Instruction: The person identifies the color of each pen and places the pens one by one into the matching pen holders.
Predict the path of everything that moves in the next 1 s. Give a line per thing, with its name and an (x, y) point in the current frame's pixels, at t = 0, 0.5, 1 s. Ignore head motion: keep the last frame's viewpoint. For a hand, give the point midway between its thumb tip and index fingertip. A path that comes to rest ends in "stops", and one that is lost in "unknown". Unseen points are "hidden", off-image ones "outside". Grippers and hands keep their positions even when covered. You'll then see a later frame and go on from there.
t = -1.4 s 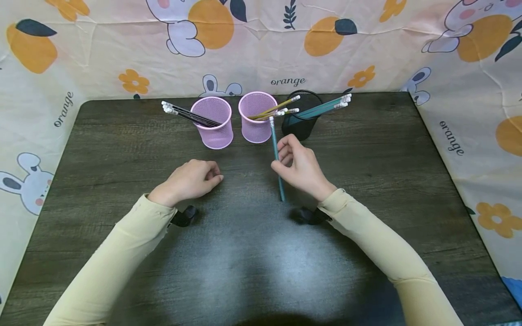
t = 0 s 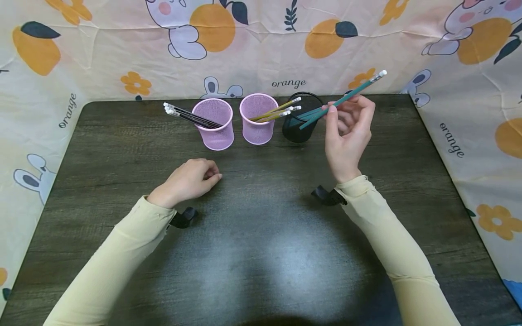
teal pencil with white eraser: (343, 99) (335, 101) (319, 111)
right hand: (339, 100) (334, 99) (324, 111)

